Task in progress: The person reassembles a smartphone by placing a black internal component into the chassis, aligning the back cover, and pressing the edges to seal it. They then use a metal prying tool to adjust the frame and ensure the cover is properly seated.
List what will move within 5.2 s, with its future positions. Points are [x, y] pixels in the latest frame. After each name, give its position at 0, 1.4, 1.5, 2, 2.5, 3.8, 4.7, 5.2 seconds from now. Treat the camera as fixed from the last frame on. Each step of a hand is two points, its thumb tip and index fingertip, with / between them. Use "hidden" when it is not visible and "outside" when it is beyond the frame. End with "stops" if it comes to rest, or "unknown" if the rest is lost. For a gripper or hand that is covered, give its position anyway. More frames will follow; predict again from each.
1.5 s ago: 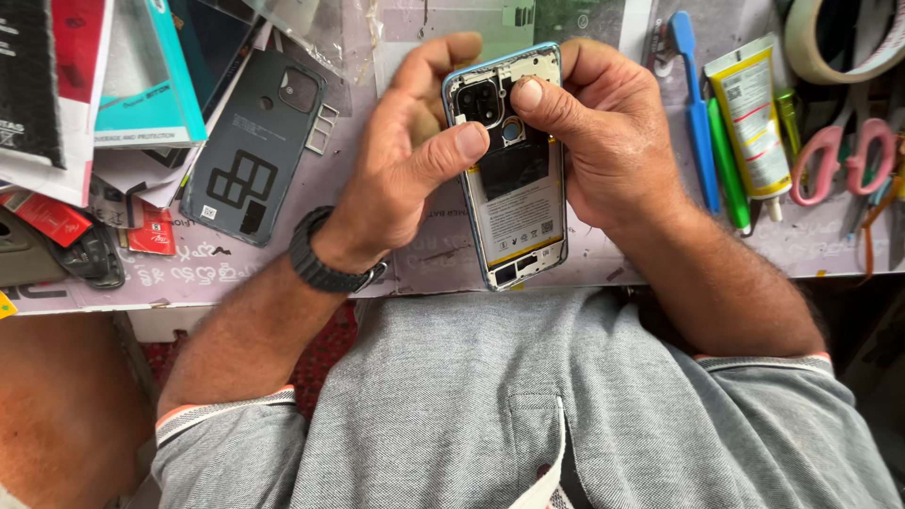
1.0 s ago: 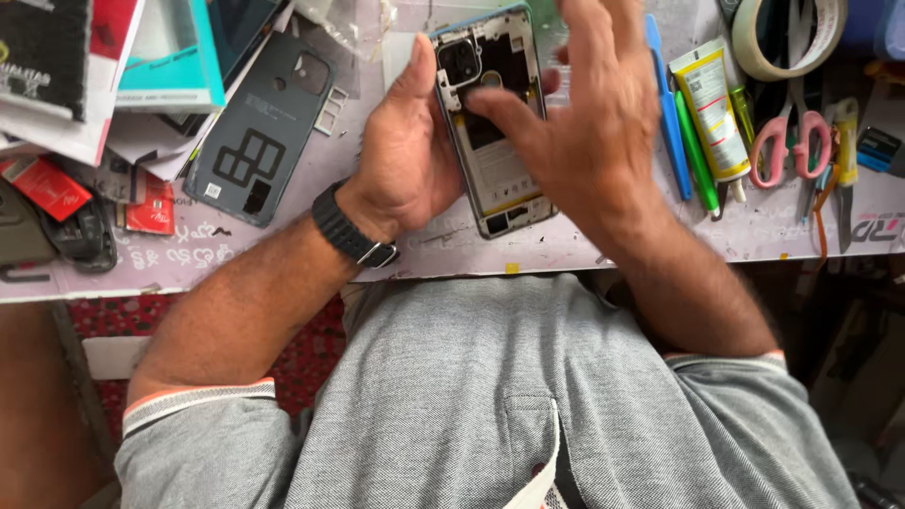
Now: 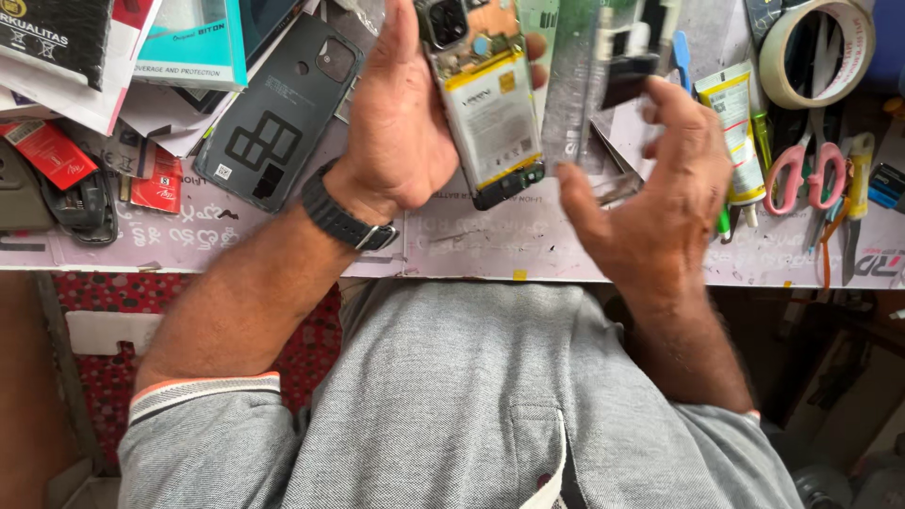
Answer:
smartphone body with exposed battery: [484, 96] [485, 126] [493, 133] [499, 140] [497, 146] [486, 163] [493, 159] [493, 147]
blue-edged phone midframe: [625, 88] [567, 127] stops
black camera lens cover: [445, 21] [480, 51] [493, 63] [521, 76] [520, 76] [525, 99] [522, 83] [511, 72]
metal tweezers: [611, 148] [611, 148] [611, 148] [611, 148] [611, 148] [611, 148] [611, 148] [665, 144]
left hand: [381, 16]/[504, 23] [425, 25]/[536, 70] [437, 33]/[548, 83] [475, 57]/[551, 100] [480, 61]/[554, 107] [488, 63]/[555, 116] [508, 47]/[550, 108] [484, 25]/[534, 103]
right hand: [575, 155]/[655, 88] [575, 151]/[612, 119] [559, 139]/[589, 104] [521, 100]/[545, 68] [529, 100]/[550, 67] [533, 124]/[537, 81] [522, 110]/[545, 95] [644, 184]/[668, 120]

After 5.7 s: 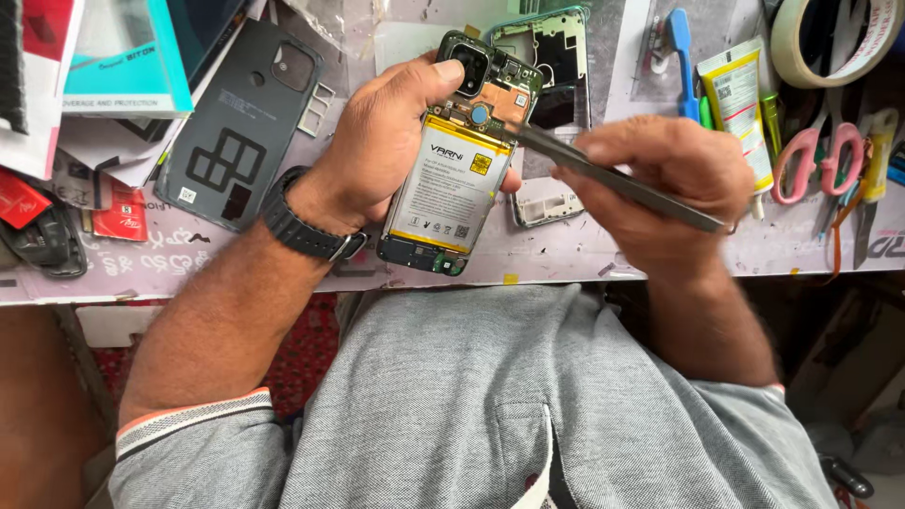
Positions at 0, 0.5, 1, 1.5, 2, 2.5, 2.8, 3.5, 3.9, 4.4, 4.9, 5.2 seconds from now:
smartphone body with exposed battery: [460, 156] [469, 147] [471, 151] [469, 155] [462, 149] [456, 142] [445, 140] [421, 107] [428, 119] [442, 105] [458, 98] [437, 113]
blue-edged phone midframe: [549, 116] [549, 116] [549, 116] [549, 116] [549, 116] [549, 116] [549, 116] [552, 102] [454, 96] [451, 94] [460, 90] [440, 110]
black camera lens cover: [468, 68] [466, 72] [472, 80] [484, 85] [528, 38] outside stops
metal tweezers: [611, 177] [605, 135] [610, 104] [616, 103] [663, 76] [679, 40] [648, 109] [627, 35] stops
left hand: [443, 67]/[499, 97] [453, 64]/[518, 78] [457, 65]/[522, 82] [467, 73]/[521, 87] [417, 28]/[516, 89] [404, 16]/[500, 76] [395, 30]/[484, 60] [313, 23]/[433, 34] [311, 37]/[457, 24] [431, 87]/[460, 40] [443, 105]/[465, 40] [427, 112]/[469, 41]
right hand: [579, 167]/[601, 149] [578, 136]/[607, 127] [589, 116]/[613, 106] [592, 114]/[601, 89] [628, 71]/[651, 58] [626, 18]/outside [642, 95]/[640, 80] [535, 161]/[600, 61] [458, 173]/[525, 33] [440, 181]/[504, 30] [438, 181]/[501, 22] [555, 34]/outside

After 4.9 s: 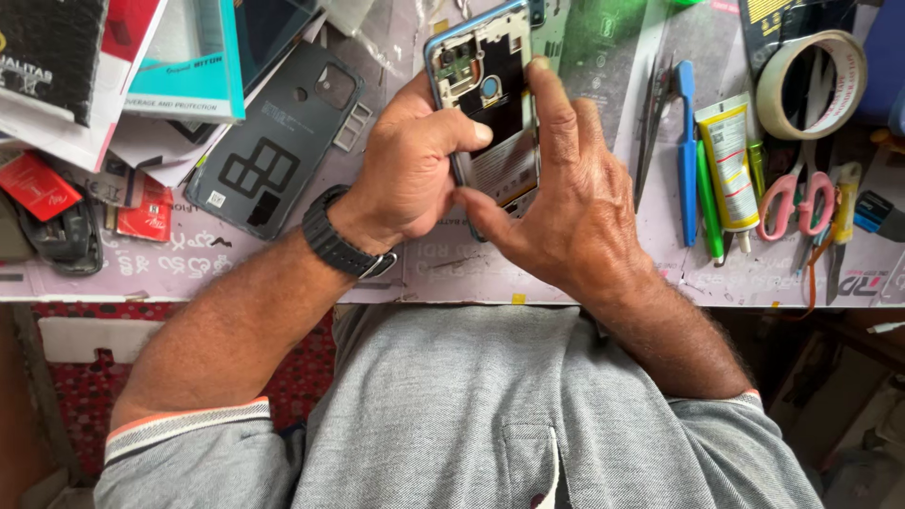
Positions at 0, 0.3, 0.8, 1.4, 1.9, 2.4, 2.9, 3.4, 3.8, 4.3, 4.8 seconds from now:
smartphone body with exposed battery: [491, 120] [477, 132] [488, 167] [486, 177] [486, 175] [490, 177] [488, 178] [491, 178] [496, 178] [497, 179] [512, 179]
blue-edged phone midframe: [495, 113] [479, 130] [490, 164] [487, 175] [487, 174] [492, 174] [490, 177] [493, 176] [497, 177] [499, 177] [512, 178]
black camera lens cover: [536, 11] [536, 11] [556, 25] [508, 119] [504, 124] [503, 119] [495, 134] [493, 119] [496, 118] [498, 118] [494, 130]
left hand: [477, 126]/[501, 68] [468, 131]/[512, 69] [474, 160]/[523, 110] [483, 172]/[519, 124] [479, 178]/[516, 117] [486, 184]/[521, 118] [484, 187]/[516, 119] [488, 186]/[526, 124] [493, 151]/[525, 116] [493, 140]/[526, 125] [486, 145]/[527, 134]
right hand: [466, 196]/[546, 55] [589, 70]/[595, 36] [560, 38]/[568, 29] [521, 136]/[526, 103] [509, 140]/[520, 95] [511, 139]/[528, 98] [512, 132]/[534, 111] [524, 115]/[529, 103] [523, 112]/[531, 99] [520, 119]/[530, 96] [522, 138]/[547, 80]

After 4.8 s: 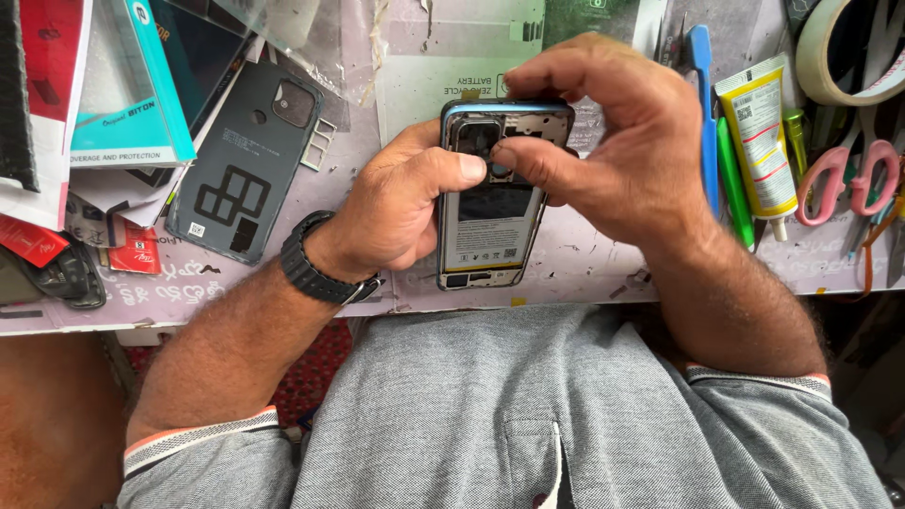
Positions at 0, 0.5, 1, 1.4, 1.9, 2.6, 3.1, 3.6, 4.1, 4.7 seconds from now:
smartphone body with exposed battery: [495, 195] [493, 189] [487, 182] [463, 158] [461, 162] [467, 149] [473, 154] [473, 161] [461, 146] [460, 149]
blue-edged phone midframe: [495, 194] [493, 188] [487, 180] [464, 156] [462, 160] [469, 147] [474, 152] [473, 159] [461, 145] [460, 147]
black camera lens cover: [477, 139] [468, 122] [460, 112] [444, 104] [421, 93] [426, 89] [432, 98] [425, 101] [382, 91] hidden
left hand: [464, 160]/[514, 140] [460, 143]/[502, 125] [454, 140]/[516, 114] [417, 108]/[476, 98] [334, 87]/[469, 79] [322, 78]/[486, 71] [401, 115]/[486, 80] [466, 175]/[499, 97] [450, 156]/[470, 102] [431, 144]/[435, 108]
right hand: [502, 150]/[523, 85] [508, 132]/[505, 73] [514, 110]/[540, 41] [455, 259]/[506, 146] [461, 241]/[485, 139] [460, 242]/[502, 132] [460, 242]/[506, 128] [505, 202]/[573, 105] [517, 232]/[515, 180] [533, 227]/[511, 185]

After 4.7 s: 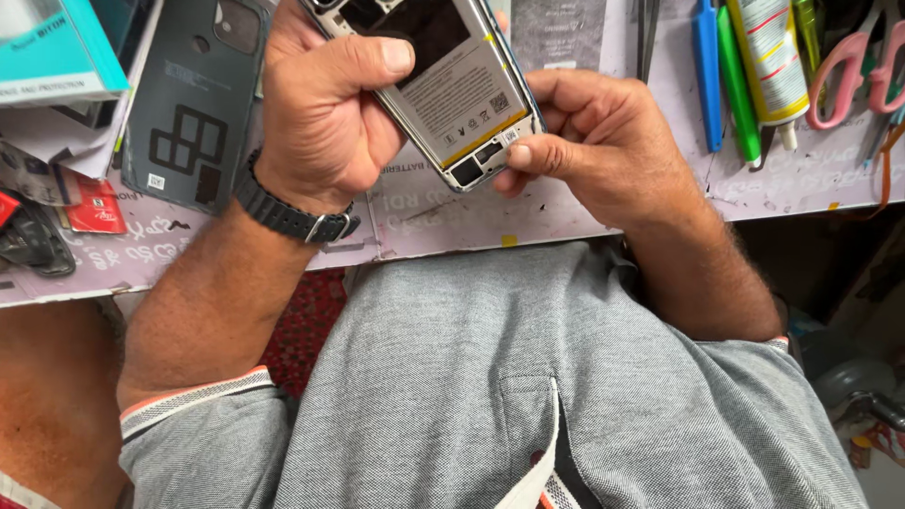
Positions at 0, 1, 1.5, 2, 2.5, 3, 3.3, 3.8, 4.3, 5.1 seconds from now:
smartphone body with exposed battery: [431, 57] [463, 74] [483, 85] [457, 79] [457, 75] [478, 71] [481, 75] [485, 63] [487, 49] [507, 87]
blue-edged phone midframe: [431, 55] [466, 71] [483, 80] [457, 73] [456, 69] [479, 67] [481, 71] [485, 63] [487, 49] [507, 91]
left hand: [396, 49]/outside [418, 44]/[417, 20] [404, 87]/outside [403, 86]/[401, 52] [383, 64]/[399, 42] [369, 60]/[389, 39] [367, 62]/[387, 42] [404, 89]/outside [354, 51]/[372, 27] [420, 118]/[402, 67]
right hand: [521, 147]/[494, 104] [522, 134]/[515, 103] [566, 112]/[566, 86] [562, 106]/[573, 76] [539, 123]/[566, 58] [549, 109]/[586, 64] [549, 105]/[584, 66] [600, 94]/[630, 70] [598, 88]/[602, 85] [597, 78]/[620, 68]

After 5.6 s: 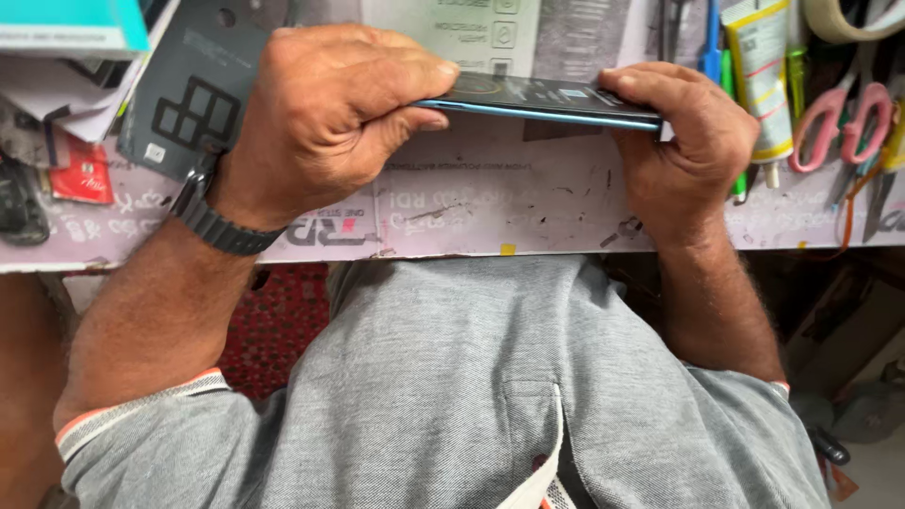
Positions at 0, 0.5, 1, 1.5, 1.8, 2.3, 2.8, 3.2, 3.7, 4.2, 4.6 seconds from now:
smartphone body with exposed battery: [523, 99] [543, 101] [544, 102] [558, 103] [565, 123] [619, 139] [599, 174] [603, 180] [623, 143] [565, 109] [538, 108]
blue-edged phone midframe: [523, 110] [541, 119] [542, 123] [555, 122] [562, 137] [617, 152] [597, 184] [601, 192] [619, 167] [563, 126] [533, 123]
left hand: [437, 121]/[434, 90] [488, 134]/[498, 105] [523, 136]/[517, 104] [529, 130]/[526, 107] [577, 146]/[562, 107] [615, 180]/[630, 120] [599, 222]/[604, 163] [601, 229]/[599, 174] [619, 191]/[632, 132] [589, 137]/[601, 118] [586, 132]/[601, 113]
right hand: [603, 87]/[623, 78] [583, 138]/[611, 89] [585, 137]/[607, 99] [577, 147]/[605, 100] [608, 130]/[624, 100] [595, 154]/[641, 96] [590, 198]/[617, 149] [593, 205]/[621, 155] [634, 165]/[662, 119] [608, 148]/[625, 110] [589, 150]/[615, 120]

